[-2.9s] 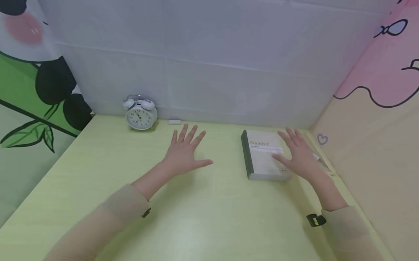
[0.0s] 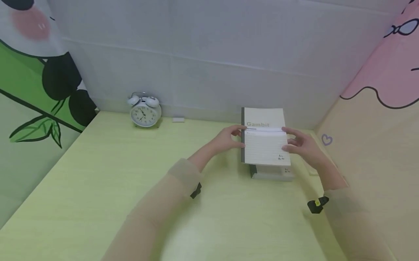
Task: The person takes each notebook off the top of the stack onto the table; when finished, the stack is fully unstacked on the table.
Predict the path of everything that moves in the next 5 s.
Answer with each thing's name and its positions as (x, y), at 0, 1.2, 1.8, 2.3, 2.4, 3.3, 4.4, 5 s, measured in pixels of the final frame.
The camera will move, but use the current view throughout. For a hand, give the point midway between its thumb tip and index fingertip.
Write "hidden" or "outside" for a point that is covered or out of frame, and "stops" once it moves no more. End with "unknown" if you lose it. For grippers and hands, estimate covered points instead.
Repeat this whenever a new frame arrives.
cream Gambit notebook with dark spine: (264, 136) (228, 150) (227, 154) stops
cream Gambit notebook with dark spine: (271, 169) (271, 169) (271, 169) (271, 169) (271, 169) (271, 169) (271, 169) (274, 146)
left hand: (239, 136) (206, 151) (206, 154) (205, 154) (206, 152) (231, 151) (249, 157) (249, 157)
right hand: (277, 137) (236, 153) (234, 158) (235, 158) (236, 156) (273, 147) (278, 157) (279, 157)

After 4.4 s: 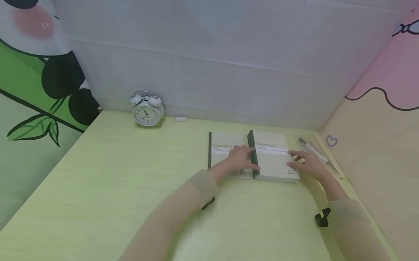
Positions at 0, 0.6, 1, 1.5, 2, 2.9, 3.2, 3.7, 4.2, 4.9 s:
cream Gambit notebook with dark spine: (272, 153) (274, 153) (277, 153) (273, 146) (265, 135) (234, 114) (219, 120) (201, 136) (191, 149) (186, 154)
left hand: (251, 157) (252, 158) (253, 158) (247, 151) (240, 140) (209, 119) (194, 123) (177, 139) (169, 151) (165, 156)
right hand: (281, 157) (282, 158) (284, 155) (282, 145) (276, 134) (248, 120) (233, 125) (213, 141) (202, 154) (197, 160)

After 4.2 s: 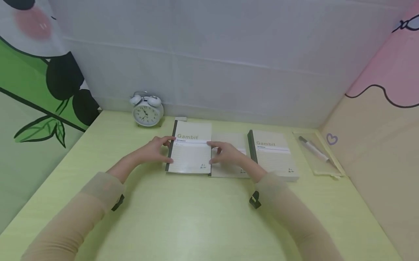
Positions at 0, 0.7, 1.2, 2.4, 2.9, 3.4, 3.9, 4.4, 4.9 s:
cream Gambit notebook with dark spine: (191, 147) (185, 151) stops
left hand: (169, 149) (165, 155) (167, 151) (217, 148) (238, 149) (247, 152) stops
right hand: (202, 152) (197, 157) (199, 155) (264, 149) (279, 151) (279, 155) (280, 156) (281, 157) (284, 149)

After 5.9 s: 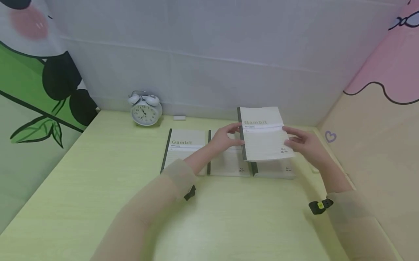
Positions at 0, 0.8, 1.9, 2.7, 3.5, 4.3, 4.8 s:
cream Gambit notebook with dark spine: (264, 133) (237, 128) (177, 127) (150, 147) (138, 150) stops
left hand: (237, 132) (211, 128) (155, 127) (129, 145) (122, 149) (129, 143) (149, 139)
right hand: (278, 134) (253, 133) (192, 140) (162, 158) (150, 161) (160, 156) (183, 147)

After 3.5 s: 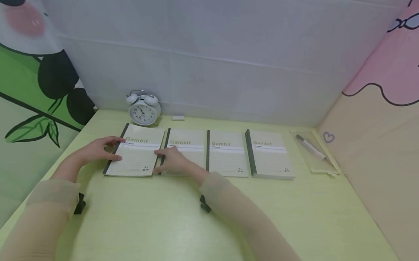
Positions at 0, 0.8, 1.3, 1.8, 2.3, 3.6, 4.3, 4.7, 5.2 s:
cream Gambit notebook with dark spine: (269, 152) (269, 152) (269, 152) (269, 152) (269, 152) (269, 152) (270, 153) (273, 153) (275, 146)
left hand: (120, 149) (127, 142) (148, 138) (176, 138) (205, 142) (242, 150) (246, 153) (248, 152) (249, 143)
right hand: (149, 161) (159, 156) (183, 147) (218, 141) (259, 136) (278, 154) (278, 155) (279, 154) (282, 145)

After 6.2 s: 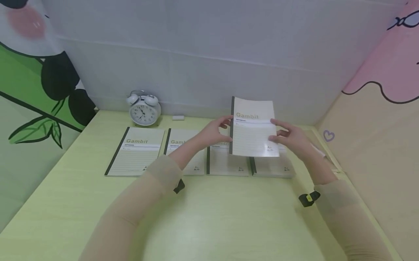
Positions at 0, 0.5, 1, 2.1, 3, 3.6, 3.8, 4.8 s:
cream Gambit notebook with dark spine: (253, 127) (237, 123) (214, 126) (152, 178) (124, 213) (109, 217) stops
left hand: (227, 127) (210, 120) (186, 123) (133, 165) (110, 199) (97, 202) (96, 202) (136, 167)
right hand: (263, 128) (251, 124) (231, 127) (173, 171) (145, 201) (132, 203) (132, 204) (178, 176)

